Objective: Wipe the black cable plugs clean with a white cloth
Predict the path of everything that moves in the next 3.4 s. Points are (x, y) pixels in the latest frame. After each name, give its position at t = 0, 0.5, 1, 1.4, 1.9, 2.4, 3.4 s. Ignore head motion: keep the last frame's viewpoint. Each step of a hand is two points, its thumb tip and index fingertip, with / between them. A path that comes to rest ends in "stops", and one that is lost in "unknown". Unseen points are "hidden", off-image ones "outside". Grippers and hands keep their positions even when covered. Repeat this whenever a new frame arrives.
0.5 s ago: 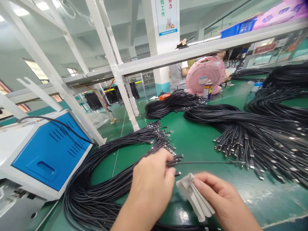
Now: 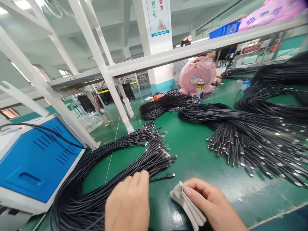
white cloth: (188, 204) (196, 189) (189, 192) (182, 193) (178, 188) (180, 191) (180, 192)
black cable with plugs: (165, 185) (166, 192) (172, 179) (172, 184) (171, 177) stops
left hand: (137, 184)/(144, 186) (151, 197)/(154, 196) (169, 184)/(170, 190) (167, 186)/(174, 192) (167, 183)/(168, 178) (169, 185)/(173, 183) (177, 182)/(169, 197)
right hand: (182, 188)/(184, 200) (196, 174)/(189, 176) (185, 177)/(182, 183) (177, 176)/(176, 185) (173, 171)/(172, 180) (176, 174)/(174, 183) (175, 175)/(173, 186)

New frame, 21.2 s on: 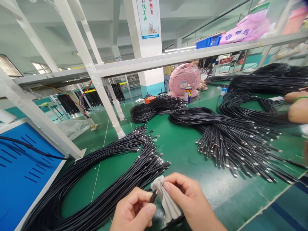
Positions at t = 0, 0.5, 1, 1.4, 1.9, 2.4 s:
white cloth: (167, 199) (169, 202) (164, 207) (164, 202) (170, 194) (169, 192)
black cable with plugs: (153, 198) (154, 197) (154, 197) (149, 195) (157, 214) outside
right hand: (161, 181)/(160, 192) (163, 182)/(162, 192) (159, 189)/(157, 197) (161, 185)/(160, 195) (169, 179)/(166, 185) (169, 179)/(165, 179)

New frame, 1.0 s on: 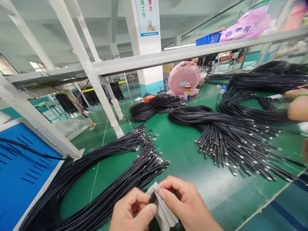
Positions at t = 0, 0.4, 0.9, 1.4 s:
white cloth: (163, 209) (163, 203) (168, 194) (168, 193)
black cable with plugs: (153, 199) (147, 197) (156, 216) outside
left hand: (157, 205)/(150, 211) (150, 203)/(144, 212) unknown
right hand: (158, 190)/(155, 198) (160, 186)/(159, 196) (168, 179)/(165, 185) (168, 179)/(164, 180)

